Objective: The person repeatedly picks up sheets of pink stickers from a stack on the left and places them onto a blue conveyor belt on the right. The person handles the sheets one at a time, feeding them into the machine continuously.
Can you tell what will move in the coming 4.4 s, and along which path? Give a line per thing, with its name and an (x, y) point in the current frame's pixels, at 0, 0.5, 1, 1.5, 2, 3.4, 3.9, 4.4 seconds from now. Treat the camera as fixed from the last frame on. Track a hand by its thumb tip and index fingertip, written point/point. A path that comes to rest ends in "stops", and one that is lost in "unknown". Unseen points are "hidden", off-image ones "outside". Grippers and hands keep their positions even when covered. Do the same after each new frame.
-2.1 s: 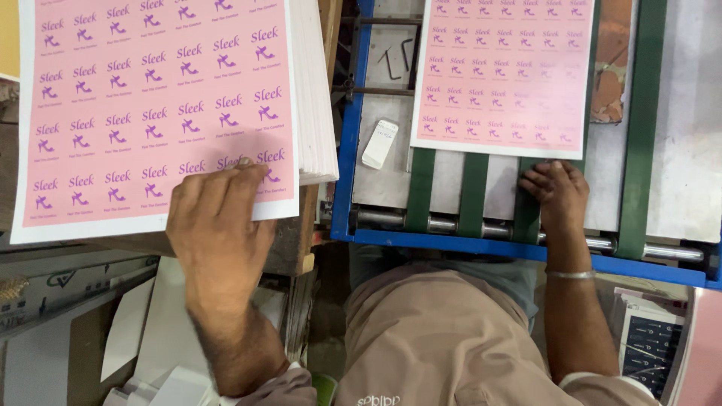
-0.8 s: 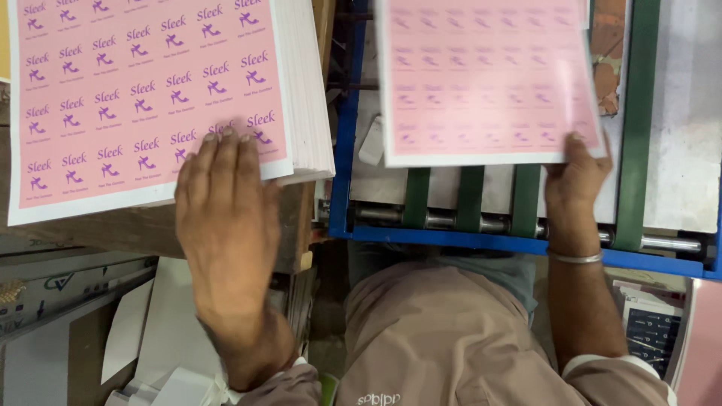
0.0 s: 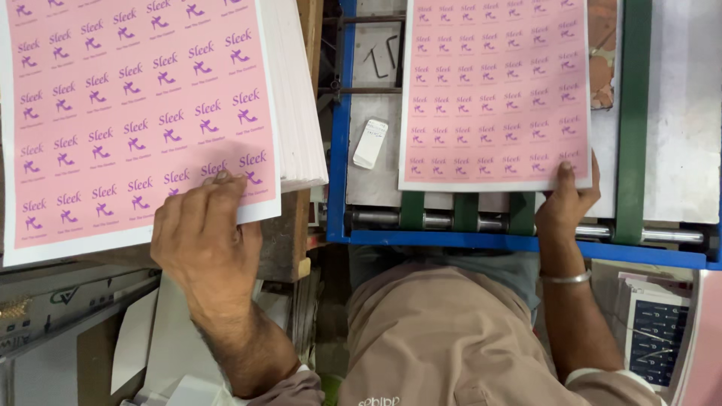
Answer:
pink sticker sheet: (496, 73) (498, 43) (511, 23) (511, 23) hidden hidden hidden hidden
pink sticker sheet: (138, 101) (138, 101) (98, 91) (319, 98) (513, 92) (537, 40) stops
pink sticker sheet: hidden hidden (214, 125) (214, 125) (133, 90) hidden hidden (312, 106)
left hand: (246, 199)/(238, 185) (246, 210)/(236, 187) (174, 195)/(158, 167) (403, 267)/(382, 227) (250, 194)/(244, 166) unknown
right hand: (563, 166)/(582, 150) (555, 138)/(550, 132) (507, 164)/(493, 151) (496, 149)/(491, 123) (576, 195)/(586, 183) (551, 216)/(559, 209) (559, 256)/(561, 242) (456, 189)/(440, 166)

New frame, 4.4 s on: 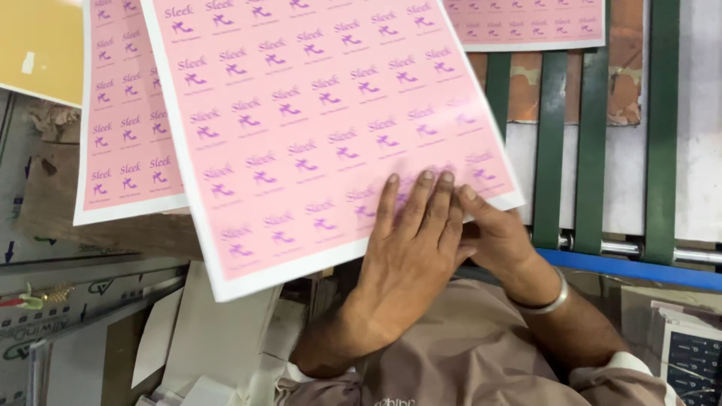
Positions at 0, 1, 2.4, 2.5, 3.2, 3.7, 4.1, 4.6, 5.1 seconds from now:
pink sticker sheet: (327, 113) (500, 62) outside outside hidden hidden hidden hidden hidden
pink sticker sheet: (126, 113) (157, 97) (276, 87) (347, 72) (493, 90) (499, 35) outside stops
pink sticker sheet: hidden hidden (97, 116) (97, 116) (151, 97) (153, 97) (147, 90) (147, 102) (414, 70)
left hand: (451, 246)/(447, 198) (251, 210)/(252, 179) (434, 251)/(409, 197) (389, 236)/(355, 188) (260, 199)/(259, 174) (271, 208)/(264, 174) (271, 226)/(258, 183) (243, 201)/(234, 187) (329, 231)/(302, 200)
right hand: (470, 187)/(452, 165) (556, 145)/(571, 148) (490, 142)/(487, 117) (521, 128)/(525, 107) (561, 193)/(569, 185) (555, 135)/(560, 132) (544, 157)/(537, 152) (474, 175)/(450, 152) (529, 131)/(532, 115)

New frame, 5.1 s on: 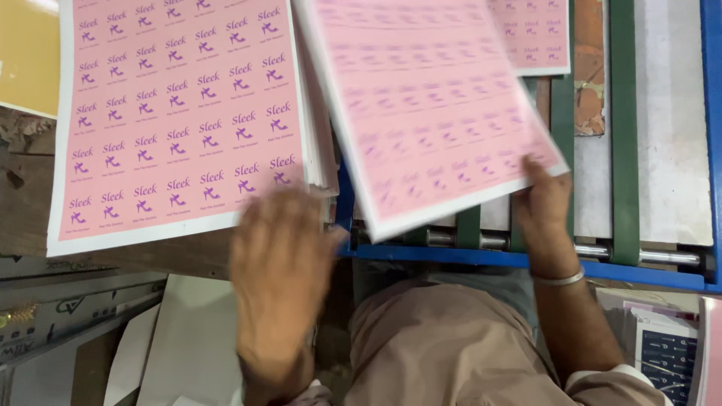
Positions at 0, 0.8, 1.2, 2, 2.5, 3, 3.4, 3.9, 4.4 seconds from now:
pink sticker sheet: (429, 90) (507, 111) (505, 73) (516, 29) (516, 29) (516, 29) (516, 29) hidden hidden
pink sticker sheet: (178, 101) (196, 93) (197, 90) (311, 117) (486, 79) (512, 142) (513, 109) (508, 54) (508, 54)
pink sticker sheet: hidden hidden hidden (106, 112) (173, 101) (196, 92) (196, 92) (193, 88) (213, 104)
left hand: (341, 231)/(320, 199) (273, 209)/(275, 182) (276, 212)/(277, 181) (427, 243)/(427, 193) (287, 200)/(260, 167) (275, 196)/(269, 170) (268, 202)/(272, 177) (276, 207)/(266, 177) (284, 211)/(282, 170)
right hand: (529, 157)/(533, 143) (560, 199)/(573, 184) (551, 173)/(552, 168) (447, 202)/(434, 176) (567, 168)/(580, 163) (563, 241)/(566, 234) (555, 200)/(559, 197) (541, 195)/(537, 190) (482, 204)/(464, 180)

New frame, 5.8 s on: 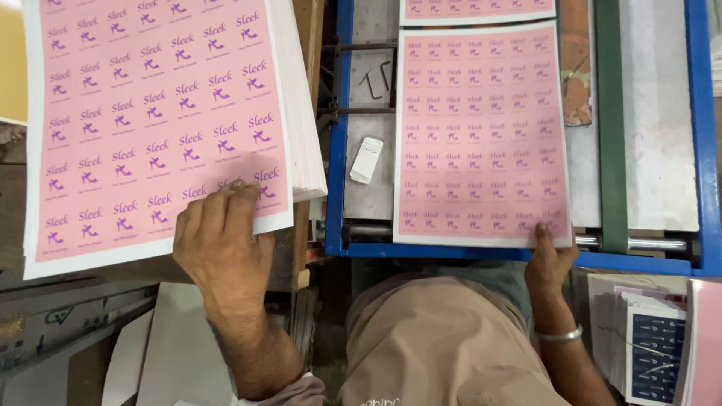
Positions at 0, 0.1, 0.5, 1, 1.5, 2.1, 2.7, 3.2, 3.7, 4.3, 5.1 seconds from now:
pink sticker sheet: (481, 133) (483, 123) (484, 86) (508, 80) (508, 80) (508, 80) hidden hidden hidden hidden hidden
pink sticker sheet: (156, 113) (160, 115) (159, 112) (137, 80) (329, 165) (512, 160) (504, 119) (499, 76) (473, 37) stops
pink sticker sheet: hidden hidden hidden (231, 145) (231, 145) (174, 118) (177, 101) (179, 97) (145, 126) (304, 117) (490, 132)
pink sticker sheet: hidden hidden hidden hidden hidden hidden hidden hidden hidden (70, 155) (159, 99)
left hand: (250, 208)/(253, 188) (253, 209)/(254, 189) (262, 217)/(261, 187) (174, 198)/(172, 182) (415, 304)/(397, 257) (264, 197)/(260, 174) (268, 199)/(267, 181) (284, 209)/(272, 188) (250, 228)/(241, 198) (395, 251)/(365, 208) (255, 200)/(243, 174)
right hand: (541, 224)/(544, 217) (541, 211)/(545, 206) (533, 189)/(529, 185) (508, 217)/(497, 202) (468, 198)/(460, 176) (563, 241)/(568, 232) (553, 205)/(556, 199) (555, 179)/(548, 175) (523, 203)/(517, 196) (457, 163)/(451, 130) (549, 227)/(551, 219)

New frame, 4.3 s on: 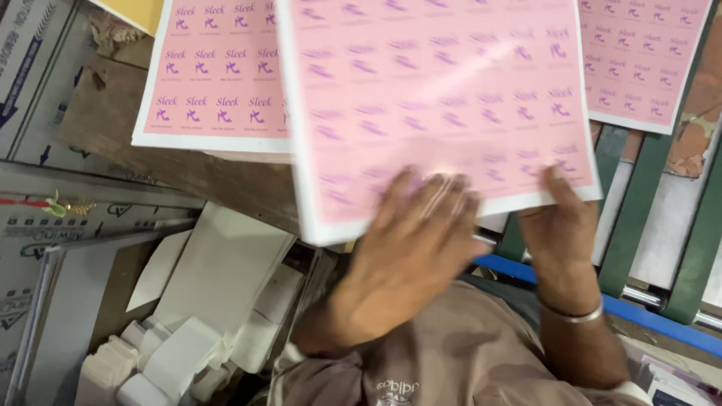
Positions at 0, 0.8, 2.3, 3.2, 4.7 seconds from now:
pink sticker sheet: (440, 85) (581, 156) (643, 49) (643, 49) hidden
pink sticker sheet: (214, 62) (306, 30) (312, 41) (454, 95) (688, 38)
pink sticker sheet: hidden hidden hidden (253, 44) (311, 46)
left hand: (482, 243)/(466, 193) (347, 156)/(348, 127) (333, 184)/(339, 137) (505, 268)/(509, 213) (325, 173)/(332, 134)
right hand: (552, 176)/(552, 141) (605, 271)/(608, 263) (562, 226)/(551, 215) (530, 206)/(526, 174) (602, 197)/(598, 190)

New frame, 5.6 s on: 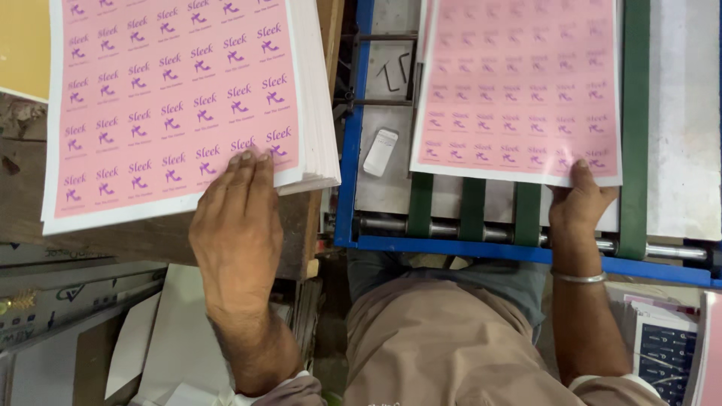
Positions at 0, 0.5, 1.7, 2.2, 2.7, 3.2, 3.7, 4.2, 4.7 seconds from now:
pink sticker sheet: (519, 73) (504, 129) (512, 39) (512, 39) (512, 39) hidden hidden hidden hidden
pink sticker sheet: (175, 85) (190, 88) (171, 88) (341, 100) (512, 88) (502, 123) (505, 77) (514, 41) (514, 41)
pink sticker sheet: hidden hidden (274, 117) (274, 117) (170, 107) (185, 96) (189, 99) (161, 88) (326, 116)
left hand: (274, 185)/(264, 157) (269, 180)/(263, 158) (225, 191)/(224, 158) (413, 242)/(388, 192) (281, 187)/(273, 163) (282, 204)/(272, 181) (277, 202)/(266, 178) (212, 202)/(206, 166) (426, 263)/(403, 210)
right hand: (577, 163)/(595, 154) (554, 227)/(555, 221) (526, 172)/(519, 164) (483, 160)/(483, 130) (577, 180)/(598, 174) (555, 222)/(559, 214) (556, 168)/(561, 162) (525, 182)/(517, 175) (474, 176)/(465, 151)

